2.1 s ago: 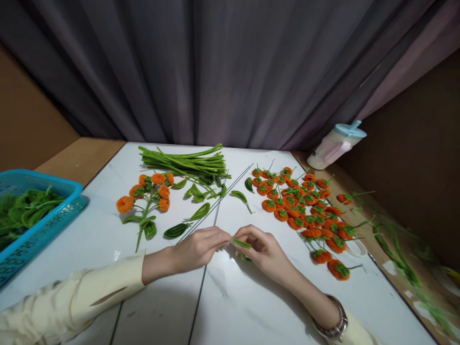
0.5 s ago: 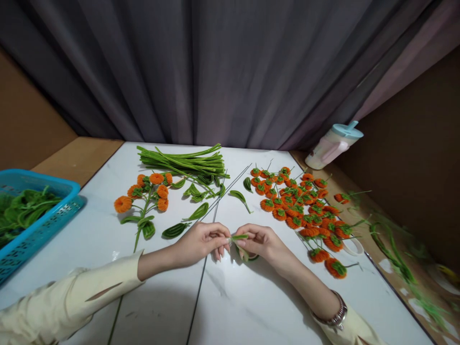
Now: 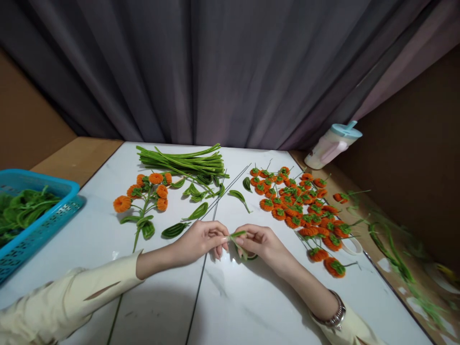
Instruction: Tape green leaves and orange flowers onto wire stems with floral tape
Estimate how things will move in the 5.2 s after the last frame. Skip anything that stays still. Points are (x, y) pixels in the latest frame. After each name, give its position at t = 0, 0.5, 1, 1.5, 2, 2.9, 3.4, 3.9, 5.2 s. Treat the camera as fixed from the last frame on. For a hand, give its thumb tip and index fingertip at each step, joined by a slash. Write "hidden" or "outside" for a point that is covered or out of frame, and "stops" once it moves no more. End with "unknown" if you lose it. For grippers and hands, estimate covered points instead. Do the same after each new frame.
green leaf with stem: (236, 235) (236, 234) (238, 240) (238, 246) (231, 250) (234, 232) (234, 223) (231, 230) (231, 230)
green floral tape roll: (247, 252) (247, 252) (243, 254) (239, 260) (239, 257) (241, 254) (249, 254) (250, 250) (248, 249)
left hand: (231, 239)/(228, 242) (232, 239)/(229, 241) (229, 242)/(227, 244) (229, 249)/(228, 250) (226, 252)/(226, 252) (227, 233)/(225, 234) (228, 225)/(227, 226) (229, 227)/(226, 230) (229, 229)/(226, 230)
right hand: (234, 238)/(234, 241) (233, 239)/(234, 242) (232, 245)/(231, 246) (230, 253)/(233, 252) (239, 248)/(228, 250) (229, 243)/(232, 243) (233, 243)/(229, 242) (236, 235)/(230, 235) (237, 231)/(232, 234)

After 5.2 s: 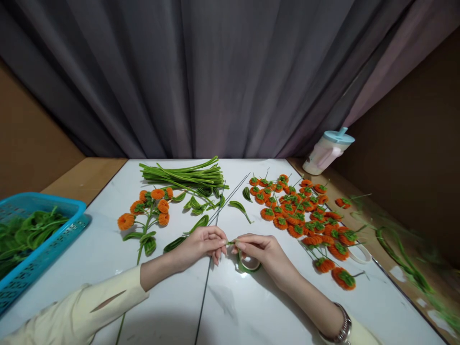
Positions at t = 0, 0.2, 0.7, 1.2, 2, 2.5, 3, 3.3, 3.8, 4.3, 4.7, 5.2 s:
left hand: (229, 241)/(226, 243) (227, 237)/(226, 240) (228, 238)/(227, 239) (228, 239)/(226, 241) (229, 248)/(228, 243) (228, 248)/(228, 243) (226, 240)/(226, 238) (227, 239)/(227, 237) (228, 240)/(227, 237) (224, 249)/(229, 238) (226, 253)/(230, 244) (225, 255)/(231, 249)
right hand: (237, 244)/(232, 247) (237, 243)/(232, 247) (236, 243)/(232, 247) (236, 242)/(233, 246) (235, 244)/(234, 249) (236, 245)/(233, 248) (237, 243)/(230, 244) (236, 244)/(229, 239) (235, 243)/(235, 237) (234, 242)/(236, 236) (232, 246)/(234, 249) (231, 249)/(234, 249)

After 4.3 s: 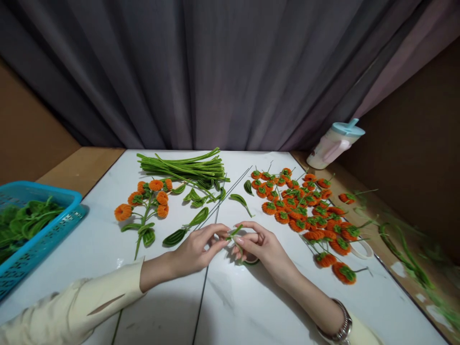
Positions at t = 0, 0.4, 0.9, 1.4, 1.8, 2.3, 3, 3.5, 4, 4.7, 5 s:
green leaf with stem: (234, 232) (239, 236) (239, 239) (239, 238) (240, 238) (242, 240) (236, 236) stops
left hand: (225, 242)/(229, 231) (226, 246)/(231, 238) (226, 248)/(231, 243) (225, 245)/(230, 241) (227, 249)/(231, 241) (225, 246)/(232, 246) (223, 243)/(228, 239) stops
right hand: (235, 236)/(237, 229) (233, 240)/(235, 243) (232, 243)/(235, 242) (233, 241)/(233, 240) (233, 241)/(236, 244) (233, 243)/(237, 243) (234, 241)/(238, 246) (234, 242)/(234, 247) stops

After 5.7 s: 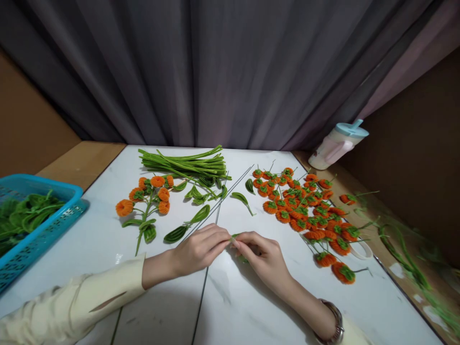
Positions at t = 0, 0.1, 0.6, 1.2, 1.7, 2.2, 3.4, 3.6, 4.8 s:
green leaf with stem: (235, 237) (235, 237) (234, 236) (240, 234) (244, 236) (246, 238) (243, 239) stops
left hand: (227, 241)/(234, 244) (226, 241)/(234, 244) (227, 238)/(229, 236) (232, 233)/(229, 233) (232, 234)/(230, 232) (233, 236)/(231, 235) (233, 238)/(230, 242) stops
right hand: (236, 241)/(234, 246) (236, 241)/(234, 247) (236, 240)/(233, 242) (239, 241)/(232, 241) (236, 240)/(236, 233) (237, 238)/(238, 239) (234, 241)/(236, 242) stops

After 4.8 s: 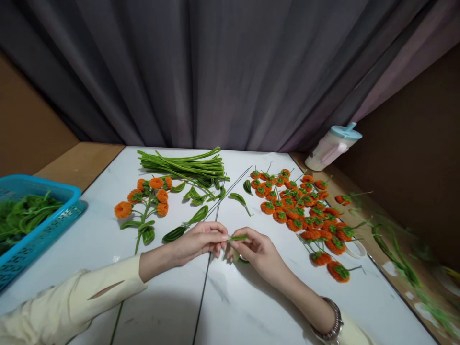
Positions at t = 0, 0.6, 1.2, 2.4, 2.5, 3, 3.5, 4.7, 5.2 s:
green leaf with stem: (238, 238) (234, 239) (230, 239) (230, 244) (230, 244) (229, 242) (231, 246) (230, 247) (238, 236)
left hand: (231, 237)/(226, 239) (231, 240)/(227, 244) (228, 244)/(231, 236) (230, 245)/(225, 249) (231, 244)/(226, 249) (231, 250)/(228, 246) (225, 245)/(232, 250) (231, 243)/(227, 255) (232, 241)/(227, 243)
right hand: (230, 240)/(231, 243) (241, 251)/(226, 248) (242, 249)/(230, 249) (240, 254)/(228, 250) (240, 253)/(228, 251) (234, 245)/(233, 251) (232, 248)/(234, 253) (238, 249)/(231, 254) (234, 242)/(244, 232)

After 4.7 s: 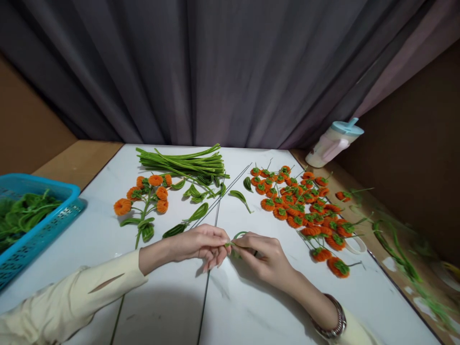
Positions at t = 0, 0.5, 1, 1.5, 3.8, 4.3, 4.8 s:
green leaf with stem: (230, 244) (238, 233) (231, 224) (230, 232) (242, 223) stops
left hand: (231, 240)/(227, 252) (232, 238)/(227, 240) (229, 230)/(225, 228) (223, 234)/(228, 234) (251, 236)/(245, 243) (241, 227)/(240, 234) (240, 230)/(240, 239)
right hand: (238, 246)/(231, 251) (234, 239)/(244, 229) (234, 241)/(232, 243) (232, 245)/(228, 243) unknown

